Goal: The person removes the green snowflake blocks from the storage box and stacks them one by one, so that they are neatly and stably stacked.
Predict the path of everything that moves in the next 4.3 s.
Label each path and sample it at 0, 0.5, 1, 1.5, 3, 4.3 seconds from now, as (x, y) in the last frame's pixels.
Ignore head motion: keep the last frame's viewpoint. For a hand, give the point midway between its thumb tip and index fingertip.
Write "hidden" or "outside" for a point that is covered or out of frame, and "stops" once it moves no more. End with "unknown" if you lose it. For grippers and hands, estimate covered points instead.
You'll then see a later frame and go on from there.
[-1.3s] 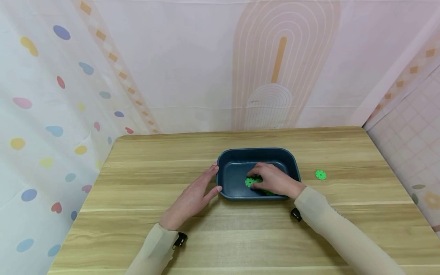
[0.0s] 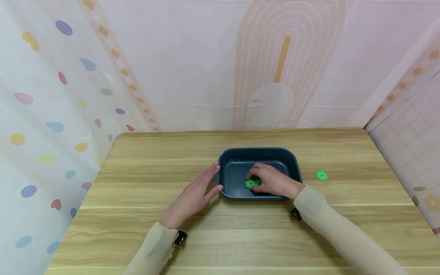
green snowflake block: (250, 184) (249, 182) (250, 178) (253, 177) (273, 174) (295, 168)
right hand: (238, 183) (237, 182) (238, 179) (241, 178) (261, 175) (283, 169)

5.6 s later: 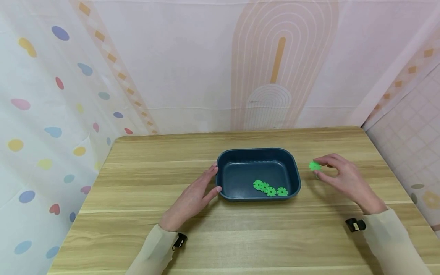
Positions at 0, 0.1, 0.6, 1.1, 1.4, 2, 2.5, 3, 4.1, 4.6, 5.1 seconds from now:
green snowflake block: (315, 166) (315, 166) (319, 167) (322, 169) (322, 170) (322, 171) (321, 172) stops
right hand: (303, 167) (303, 167) (307, 168) (310, 169) (310, 170) (309, 171) (308, 173) (307, 174) (307, 175) (308, 172) (312, 166)

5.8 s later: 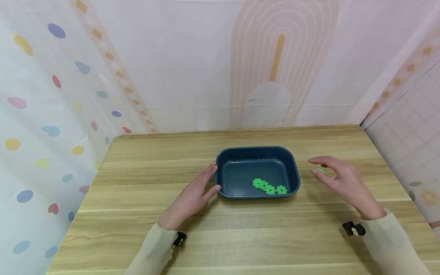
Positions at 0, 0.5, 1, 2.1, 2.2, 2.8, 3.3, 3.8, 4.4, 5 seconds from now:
right hand: (299, 166) (285, 170) (271, 175) (254, 178) (253, 179) (247, 182) (246, 184) (243, 183) (241, 180) (242, 179)

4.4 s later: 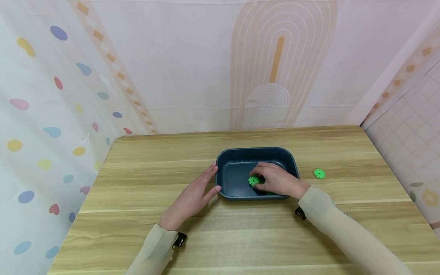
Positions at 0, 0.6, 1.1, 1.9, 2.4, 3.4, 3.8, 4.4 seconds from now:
green snowflake block: (253, 180) (255, 179) (259, 177) (268, 176) (274, 173) (289, 170) (296, 169) (304, 169)
right hand: (241, 181) (243, 180) (248, 179) (256, 177) (262, 175) (276, 171) (283, 170) (292, 169)

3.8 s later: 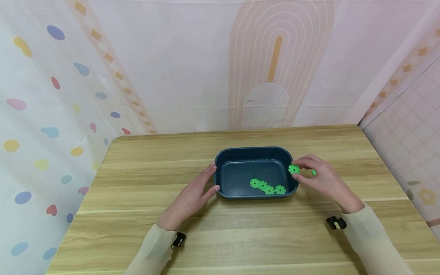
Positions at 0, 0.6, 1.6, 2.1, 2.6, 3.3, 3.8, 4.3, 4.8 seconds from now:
green snowflake block: (294, 169) (303, 168) (317, 168) stops
right hand: (282, 169) (290, 168) (304, 168) (308, 169) (307, 170) (307, 170) stops

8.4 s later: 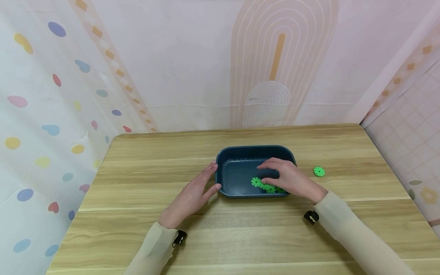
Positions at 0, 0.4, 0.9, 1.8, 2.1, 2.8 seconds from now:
right hand: (249, 175) (246, 178) (246, 182) (241, 181) stops

